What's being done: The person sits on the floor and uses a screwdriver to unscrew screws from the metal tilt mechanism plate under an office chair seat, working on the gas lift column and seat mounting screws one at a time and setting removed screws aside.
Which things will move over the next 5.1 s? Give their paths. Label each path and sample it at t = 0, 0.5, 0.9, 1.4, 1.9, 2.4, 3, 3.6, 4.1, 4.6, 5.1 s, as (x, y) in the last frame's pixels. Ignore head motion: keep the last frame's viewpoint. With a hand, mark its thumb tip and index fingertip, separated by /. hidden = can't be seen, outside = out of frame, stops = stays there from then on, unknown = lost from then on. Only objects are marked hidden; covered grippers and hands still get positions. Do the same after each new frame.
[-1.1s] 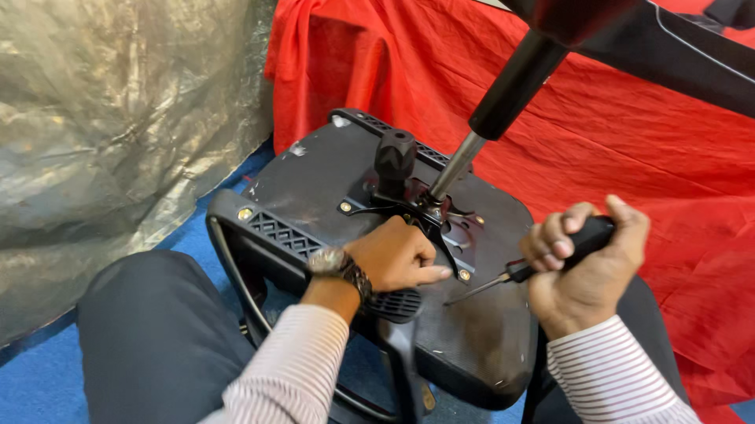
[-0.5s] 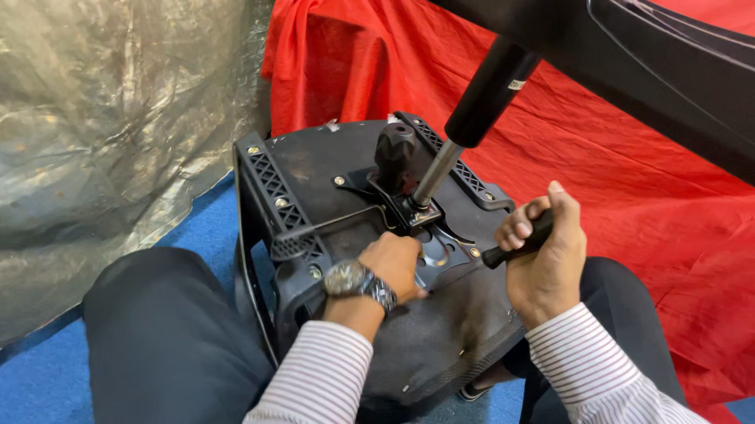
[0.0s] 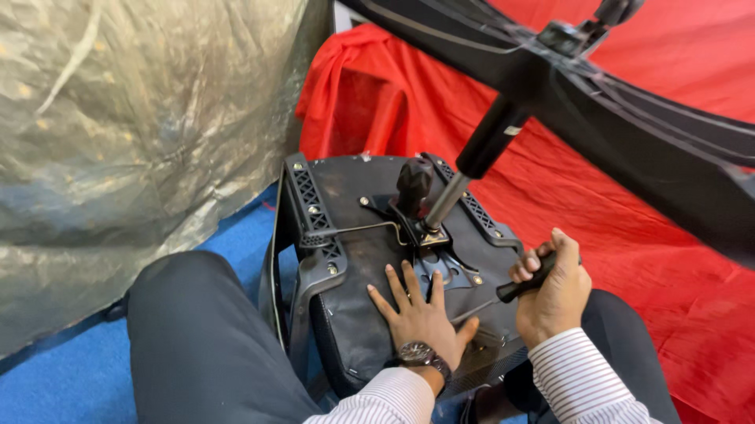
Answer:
black-handled screwdriver: (514, 289) (577, 290) (528, 258) (501, 252) (506, 249) (504, 243) (499, 243) stops
left hand: (474, 321)/(433, 268) (427, 293)/(410, 250) (430, 283)/(433, 267) (450, 277)/(456, 268) (458, 279)/(461, 272) (462, 281)/(463, 273) (452, 281)/(460, 270) (450, 273)/(454, 266) (472, 275)/(469, 270) (469, 271)/(467, 267) (465, 273)/(468, 268)
right hand: (564, 233)/(552, 254) (659, 249)/(638, 267) (577, 205)/(556, 227) (541, 197)/(528, 220) (541, 197)/(527, 221) (523, 191)/(513, 214) (511, 194)/(521, 223) (521, 192)/(521, 217) (518, 189)/(516, 214) (507, 179)/(514, 214) (516, 178)/(521, 211)

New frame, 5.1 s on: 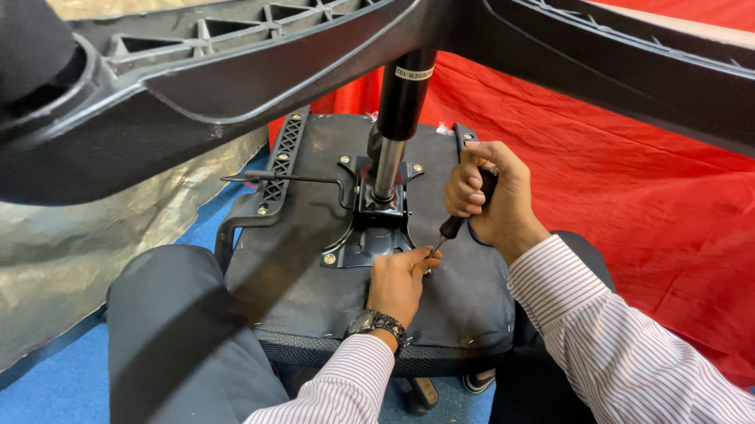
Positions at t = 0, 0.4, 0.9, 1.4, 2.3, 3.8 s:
black-handled screwdriver: (455, 221) (454, 219) (450, 217) (449, 219) (444, 219) (500, 336)
left hand: (432, 254)/(435, 247) (420, 258)/(437, 245) (417, 255)/(432, 245) (416, 253)/(429, 242) (418, 255)/(429, 244) (378, 324)/(368, 334)
right hand: (474, 140)/(483, 180) (461, 136)/(478, 175) (456, 134)/(475, 173) (456, 136)/(475, 175) (452, 143)/(469, 179) (572, 286)/(554, 315)

